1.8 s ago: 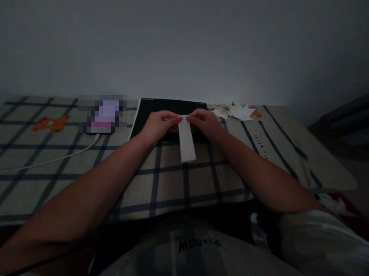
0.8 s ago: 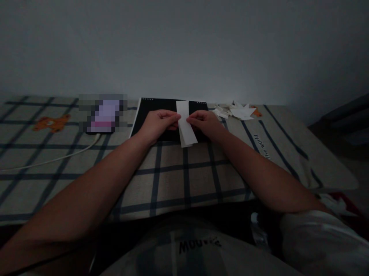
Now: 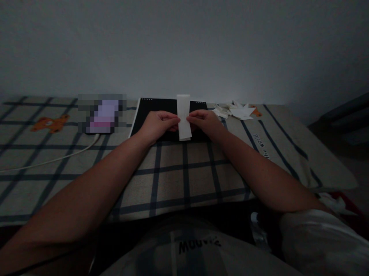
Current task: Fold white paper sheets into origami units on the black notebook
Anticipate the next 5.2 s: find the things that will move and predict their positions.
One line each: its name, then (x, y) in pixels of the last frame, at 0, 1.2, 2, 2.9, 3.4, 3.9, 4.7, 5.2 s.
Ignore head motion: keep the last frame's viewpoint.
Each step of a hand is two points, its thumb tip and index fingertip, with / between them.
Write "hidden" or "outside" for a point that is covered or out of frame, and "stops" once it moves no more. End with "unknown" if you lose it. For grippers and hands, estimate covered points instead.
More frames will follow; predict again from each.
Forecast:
white folded paper sheet: (184, 118) (183, 109) (187, 99) (188, 100) (181, 97) (187, 106) (181, 118) (183, 125)
left hand: (183, 119)/(178, 120) (184, 119)/(178, 120) (182, 120)/(179, 119) (182, 119)/(179, 115) (186, 122)/(181, 114) (182, 122)/(176, 115) (170, 118)/(168, 103) (181, 133)/(185, 133)
right hand: (184, 119)/(186, 119) (182, 121)/(184, 120) (183, 119)/(187, 119) (181, 118)/(191, 124) (178, 126)/(181, 125) (188, 104)/(196, 111) (195, 118)/(195, 108) (193, 125)/(191, 121)

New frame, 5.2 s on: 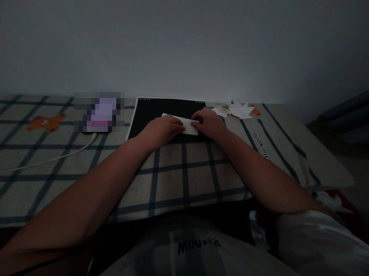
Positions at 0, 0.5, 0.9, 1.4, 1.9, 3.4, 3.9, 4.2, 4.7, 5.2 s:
white folded paper sheet: (182, 124) (181, 124) (181, 124) (181, 125) (181, 124) (174, 121) (177, 121) (176, 119) (175, 116) (177, 115)
left hand: (180, 132)/(184, 133) (175, 129)/(179, 129) (178, 128)/(179, 126) (177, 129)/(176, 127) (178, 129)/(174, 130) (177, 129)/(170, 118) (177, 129)/(173, 120) (177, 129)/(183, 120) (176, 129)/(182, 122) (180, 135)/(182, 123)
right hand: (192, 124)/(190, 120) (189, 126)/(185, 123) (185, 126)/(186, 124) (187, 126)/(188, 125) (187, 124)/(186, 124) (185, 130)/(182, 133) (195, 124)/(195, 126) (196, 123)/(187, 115) (187, 128)/(177, 127) (187, 127)/(181, 126)

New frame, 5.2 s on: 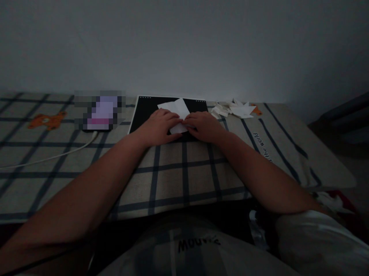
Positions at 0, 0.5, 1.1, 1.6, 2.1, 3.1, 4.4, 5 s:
white folded paper sheet: (177, 114) (177, 114) (178, 115) (178, 116) (177, 116) (178, 116) (181, 121) (181, 121)
left hand: (180, 134)/(182, 122) (180, 135)/(181, 120) (175, 117)/(172, 116) (171, 122)/(173, 113) (177, 130)/(175, 111) (177, 134)/(178, 118) (177, 121)/(179, 119) (174, 126)/(178, 124)
right hand: (188, 126)/(182, 125) (188, 126)/(181, 123) (191, 124)/(185, 120) (189, 125)/(186, 122) (185, 130)/(182, 121) (185, 131)/(182, 124) (191, 122)/(186, 119) (191, 122)/(191, 123)

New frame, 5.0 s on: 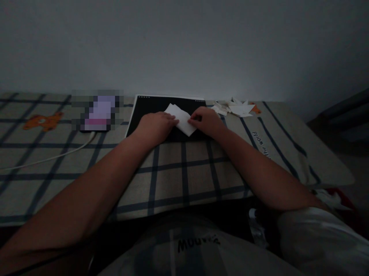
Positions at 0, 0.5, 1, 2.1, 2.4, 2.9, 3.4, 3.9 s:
right hand: (190, 121)/(190, 122) (184, 126)/(185, 129) (189, 124)/(179, 122) (186, 130)/(181, 126) (187, 129)/(181, 126) (187, 124)/(182, 124) (186, 126)/(180, 126) (187, 128)/(183, 129)

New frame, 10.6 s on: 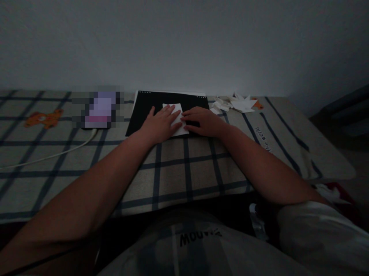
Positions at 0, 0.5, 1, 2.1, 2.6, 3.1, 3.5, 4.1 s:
right hand: (185, 128)/(178, 122) (183, 127)/(178, 122) (184, 127)/(178, 122) (183, 127)/(177, 121) (183, 127)/(176, 119) (186, 127)/(181, 122) (190, 128)/(185, 130) (188, 130)/(186, 132)

